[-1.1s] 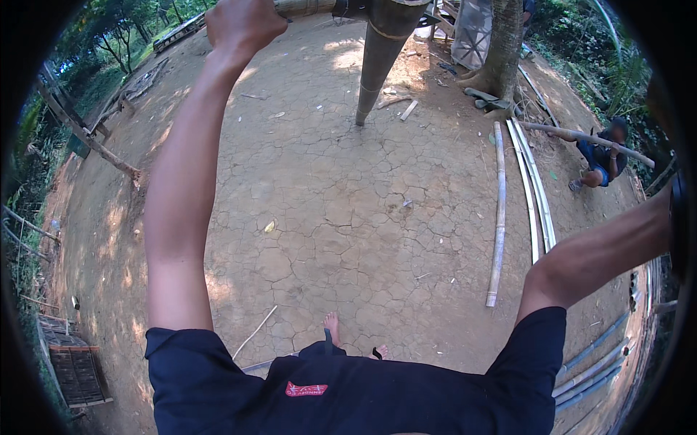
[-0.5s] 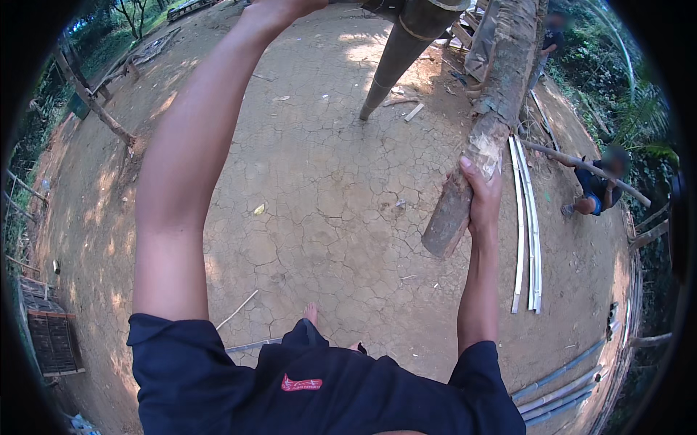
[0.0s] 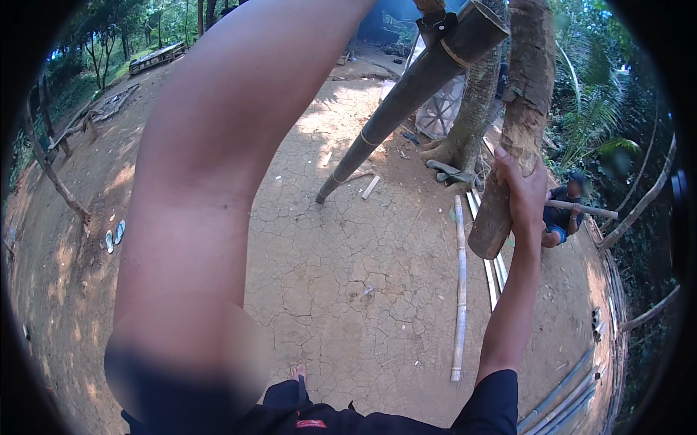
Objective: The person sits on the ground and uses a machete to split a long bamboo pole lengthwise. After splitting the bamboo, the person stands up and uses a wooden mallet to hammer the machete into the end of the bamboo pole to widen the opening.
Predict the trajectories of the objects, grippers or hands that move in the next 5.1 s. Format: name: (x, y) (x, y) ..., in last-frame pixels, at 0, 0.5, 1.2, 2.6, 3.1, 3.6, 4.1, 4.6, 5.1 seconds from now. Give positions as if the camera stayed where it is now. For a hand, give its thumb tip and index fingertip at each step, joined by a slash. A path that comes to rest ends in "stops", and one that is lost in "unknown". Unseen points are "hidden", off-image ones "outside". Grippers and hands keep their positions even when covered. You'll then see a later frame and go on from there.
machete with wooden handle: (433, 22) (424, 61) (418, 38) (374, 16) (370, 18) (381, 21) (376, 32) (388, 64) (396, 125)
wooden log mallet: (523, 125) (522, 98) (579, 126) (485, 71) (454, 65) (485, 69) (522, 78) (464, 144) (462, 201)
thick dark bamboo pole: (401, 103) (424, 87) (435, 71) (398, 56) (398, 56) (408, 58) (406, 66) (434, 80) (459, 126)
left hand: outside (392, 62)/(384, 51) (390, 48)/(387, 38) (349, 26)/(347, 18) (342, 21)/(341, 13) (344, 25)/(345, 17) (338, 30)/(340, 23) (349, 54)/(349, 48) (363, 145)/(354, 131)
right hand: (501, 152)/(509, 145) (502, 92)/(513, 102) (563, 124)/(567, 125) (478, 70)/(483, 75) (447, 78)/(449, 79) unknown

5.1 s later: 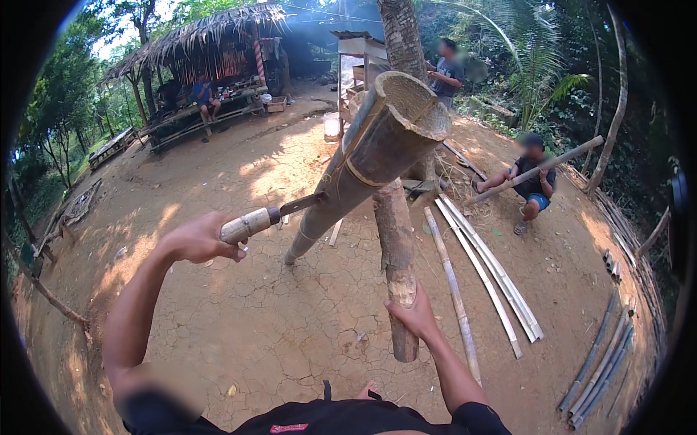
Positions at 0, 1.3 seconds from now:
machete with wooden handle: (277, 213) (327, 359)
wooden log mallet: (396, 250) (405, 308)
thick dark bamboo pole: (351, 179) (361, 303)
left hand: (244, 253)/(237, 237) (336, 389)/(320, 391)
right hand: (387, 305)/(403, 281) (421, 367)/(421, 339)

